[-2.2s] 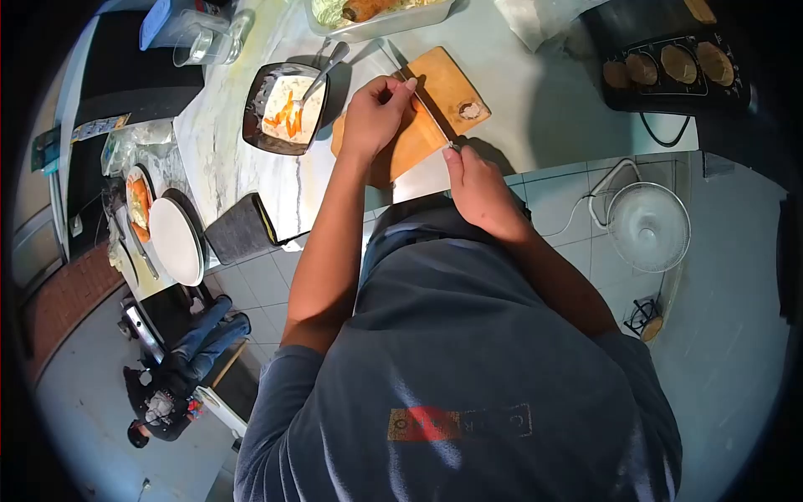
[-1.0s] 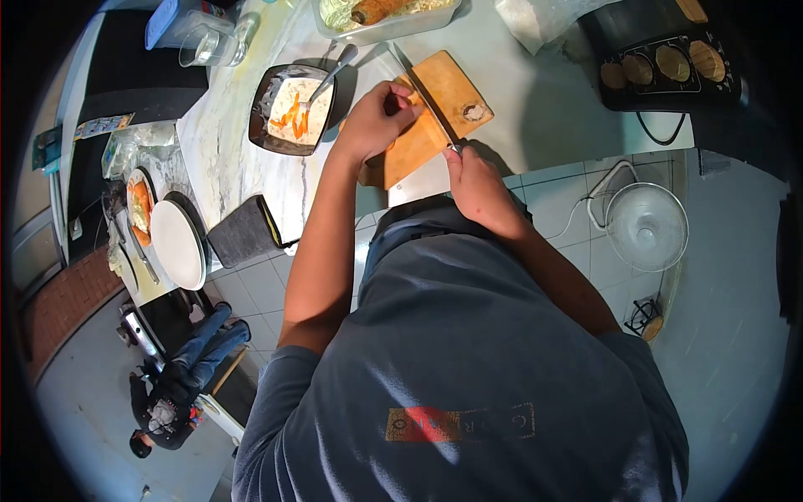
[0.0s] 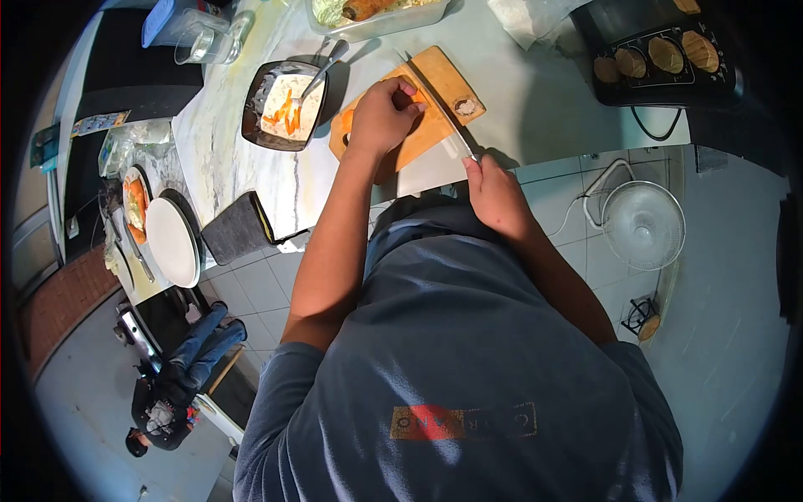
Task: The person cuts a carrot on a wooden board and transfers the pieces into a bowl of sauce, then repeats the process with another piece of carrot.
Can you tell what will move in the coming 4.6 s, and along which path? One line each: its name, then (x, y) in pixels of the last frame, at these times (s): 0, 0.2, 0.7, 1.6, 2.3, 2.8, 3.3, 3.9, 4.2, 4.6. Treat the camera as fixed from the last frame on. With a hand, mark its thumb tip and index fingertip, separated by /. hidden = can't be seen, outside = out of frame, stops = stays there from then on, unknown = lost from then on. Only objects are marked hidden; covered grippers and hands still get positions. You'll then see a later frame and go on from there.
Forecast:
kitchen knife: (448, 115) (447, 112) (433, 109) (429, 106) (440, 114) (433, 110) stops
left hand: (423, 107)/(408, 98) (422, 108)/(407, 99) (415, 78)/(407, 90) (418, 78)/(412, 91) (422, 109)/(409, 99) (403, 99)/(401, 90) (414, 84)/(405, 97) stops
right hand: (466, 159)/(478, 174) (466, 154)/(478, 168) (449, 145)/(465, 162) (445, 145)/(460, 161) (452, 152)/(468, 167) (446, 150)/(462, 166) (442, 151)/(456, 165) stops

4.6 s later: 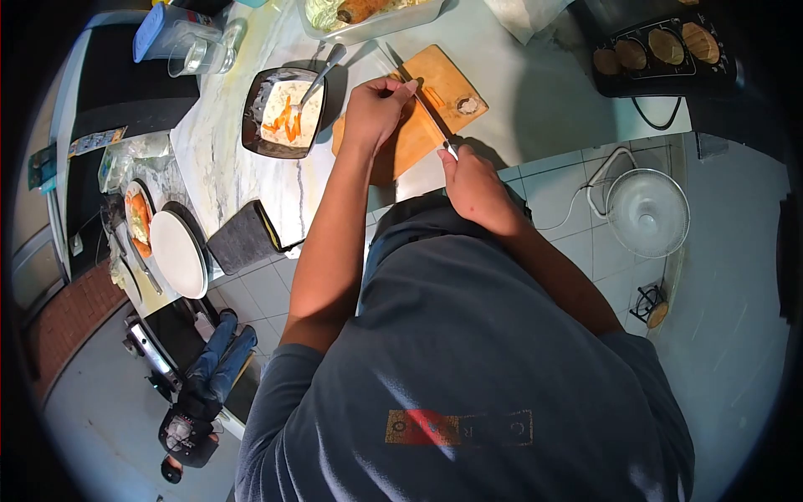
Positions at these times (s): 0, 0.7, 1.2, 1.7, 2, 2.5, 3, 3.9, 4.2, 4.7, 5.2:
kitchen knife: (430, 112) (447, 122) (454, 126) (467, 100) (485, 92) (484, 80) (478, 73) (423, 59) (355, 89) (303, 131) (310, 117)
carrot slice: (429, 99) (435, 102) (433, 100) (433, 110) (441, 104) (438, 100) (429, 97) (288, 124) stops
left hand: (416, 85)/(408, 96) (428, 114)/(412, 110) (415, 113)/(406, 110) (399, 105)/(398, 91) (415, 118)/(442, 92) (435, 110)/(427, 99) (427, 111)/(419, 106) (280, 132)/(274, 132) (248, 145)/(246, 147) (268, 131)/(242, 141) (248, 123)/(235, 133)
right hand: (443, 151)/(458, 163) (465, 168)/(482, 179) (476, 167)/(491, 177) (499, 137)/(516, 144) (518, 131)/(534, 138) (519, 116)/(532, 119) (516, 107)/(529, 112) (475, 98)/(491, 98) (400, 110)/(424, 99) (335, 138)/(355, 122) (348, 130)/(371, 119)

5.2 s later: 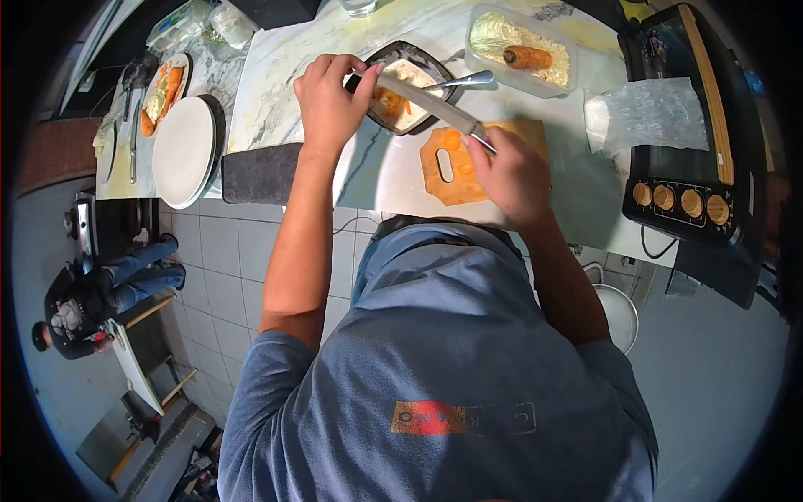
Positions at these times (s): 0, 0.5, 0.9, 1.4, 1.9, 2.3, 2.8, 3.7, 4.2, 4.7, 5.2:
kitchen knife: (442, 109) (542, 138) (542, 162) (528, 165) (519, 168) stops
carrot slice: (464, 171) (468, 166) (492, 164) (498, 158) stops
left hand: (382, 73)/(363, 72) (469, 173)/(467, 160) (489, 170)/(493, 158) (497, 166)/(496, 150) (502, 165)/(504, 148) (502, 164)/(504, 149) (513, 139)/(498, 141) (513, 138)/(497, 144) (513, 137)/(502, 147) (512, 138)/(499, 145) (509, 156)/(493, 145)
right hand: (468, 141)/(487, 145) (555, 198)/(557, 209) (550, 213)/(548, 223) (537, 207)/(537, 222) (527, 207)/(526, 221) (525, 203)/(521, 219) (521, 200)/(520, 217) (516, 199)/(514, 216) stops

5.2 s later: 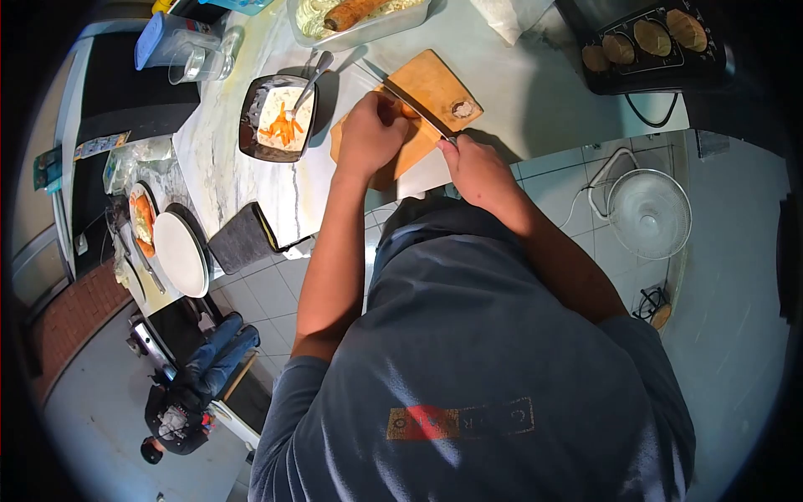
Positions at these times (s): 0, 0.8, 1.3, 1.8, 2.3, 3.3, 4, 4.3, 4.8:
left hand: (405, 110)/(389, 107) (411, 116)/(395, 109) (383, 91)/(379, 99) (391, 90)/(382, 101) (392, 88)/(388, 101) (403, 107)/(394, 108) (411, 120)/(396, 110) (410, 118)/(395, 108) (392, 95)/(384, 101)

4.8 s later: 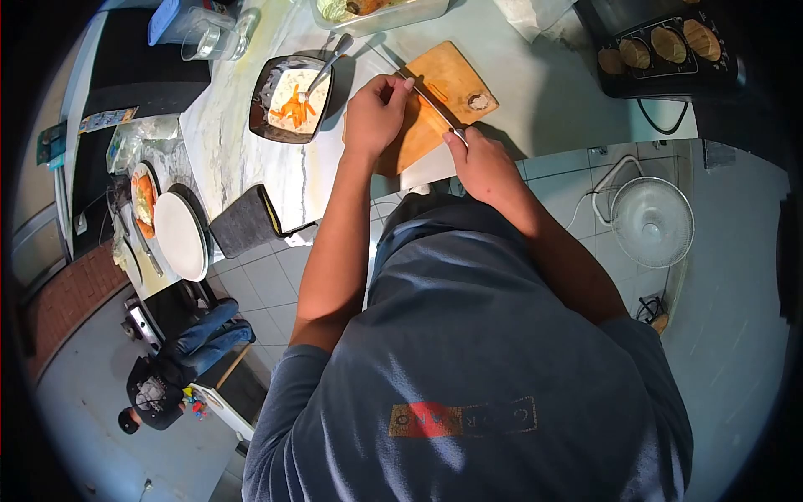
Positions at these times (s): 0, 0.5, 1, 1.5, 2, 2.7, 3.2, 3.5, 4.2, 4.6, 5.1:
left hand: (410, 83)/(400, 88) (411, 80)/(400, 91) (412, 78)/(403, 91) (414, 82)/(404, 91) (424, 110)/(408, 99) (421, 109)/(410, 99) (421, 103)/(409, 97) (415, 103)/(408, 95) (412, 74)/(401, 88) stops

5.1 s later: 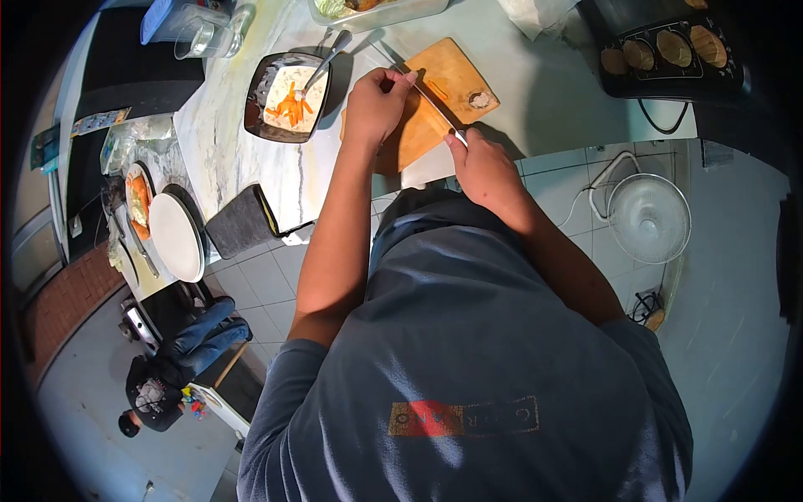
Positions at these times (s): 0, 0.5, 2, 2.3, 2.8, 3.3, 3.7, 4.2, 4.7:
kitchen knife: (435, 104) (437, 104) (438, 103) (438, 100) (436, 100) (439, 101) (439, 102) (438, 101) (457, 113)
left hand: (415, 74)/(403, 86) (407, 73)/(402, 85) (415, 97)/(407, 92) (422, 96)/(411, 93) (420, 97)/(410, 93) (407, 84)/(402, 85) (417, 74)/(404, 89) (417, 74)/(404, 90) (426, 104)/(405, 101)
right hand: (450, 136)/(467, 149) (450, 132)/(468, 146) (451, 130)/(468, 144) (452, 127)/(469, 142) (449, 130)/(467, 142) (452, 128)/(469, 141) (451, 127)/(469, 140) (452, 129)/(470, 140) (477, 150)/(496, 162)

